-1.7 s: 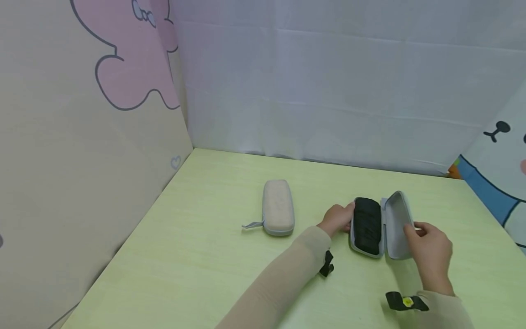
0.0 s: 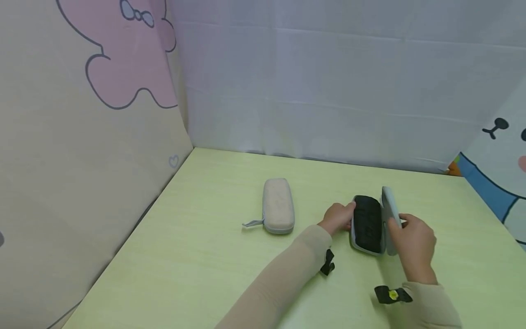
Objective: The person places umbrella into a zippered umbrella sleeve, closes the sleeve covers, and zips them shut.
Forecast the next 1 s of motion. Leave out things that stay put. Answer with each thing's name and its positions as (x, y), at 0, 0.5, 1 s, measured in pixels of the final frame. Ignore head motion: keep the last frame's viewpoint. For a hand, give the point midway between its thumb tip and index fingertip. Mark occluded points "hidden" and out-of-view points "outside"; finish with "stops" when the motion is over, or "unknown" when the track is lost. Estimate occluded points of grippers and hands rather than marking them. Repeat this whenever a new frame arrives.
right hand: (397, 219) (393, 219) (385, 217)

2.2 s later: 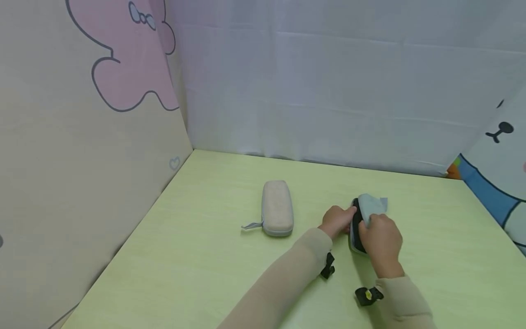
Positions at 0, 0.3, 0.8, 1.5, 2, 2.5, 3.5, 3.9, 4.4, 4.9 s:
right hand: (367, 225) (364, 226) (360, 226) (356, 231) (394, 218) unknown

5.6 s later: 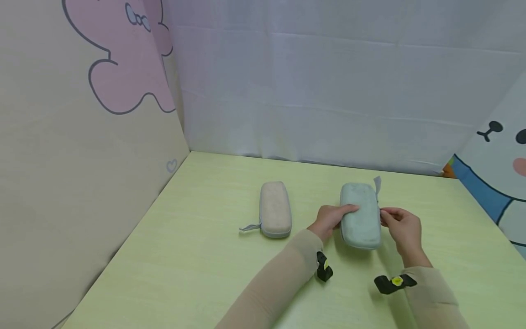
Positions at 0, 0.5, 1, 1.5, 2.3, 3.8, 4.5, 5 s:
light blue-green zippered umbrella case: (360, 216) (358, 214) (357, 214) (356, 214) (353, 210) (349, 206) (344, 203) (342, 202)
left hand: (353, 208) (350, 208) (349, 207) (347, 206) (343, 203) (338, 201) (333, 198) (330, 197)
right hand: (379, 210) (377, 212) (378, 212) (378, 213) (376, 214) (375, 219) (372, 220) (371, 222)

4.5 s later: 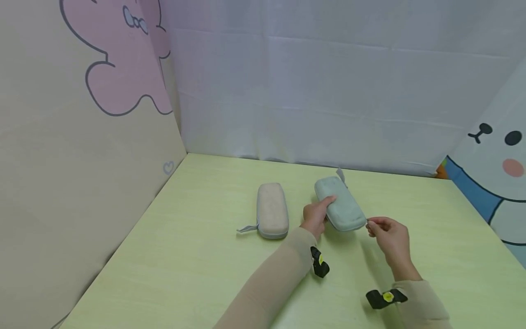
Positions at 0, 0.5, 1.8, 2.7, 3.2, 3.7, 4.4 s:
light blue-green zippered umbrella case: (340, 204) (338, 202) (340, 200) (336, 198) (334, 197) (337, 198) (353, 210)
right hand: (367, 220) (367, 222) (375, 218) (369, 218) (361, 220) (370, 221) (394, 226)

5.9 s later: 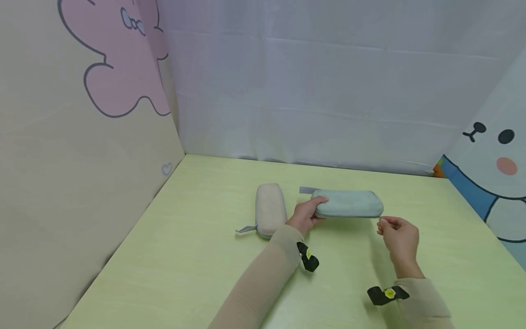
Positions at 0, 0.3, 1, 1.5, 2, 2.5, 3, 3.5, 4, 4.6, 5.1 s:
left hand: (323, 199) (323, 199) (327, 200) (332, 205) stops
right hand: (380, 220) (379, 219) (374, 216) (374, 216) (372, 218) (370, 219) (366, 220) (363, 221) (360, 222) (356, 222) (353, 222)

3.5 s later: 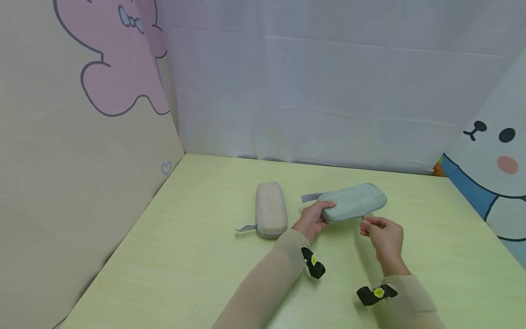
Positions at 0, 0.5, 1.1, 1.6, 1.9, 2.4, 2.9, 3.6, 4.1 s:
light blue-green zippered umbrella case: (352, 202) (352, 201) (351, 200) (351, 200) (350, 200) (350, 198) (348, 197) (341, 196) (335, 197)
right hand: (363, 220) (360, 221) (356, 222) (353, 221) (352, 221) (347, 222) (341, 223) (347, 221) (355, 223)

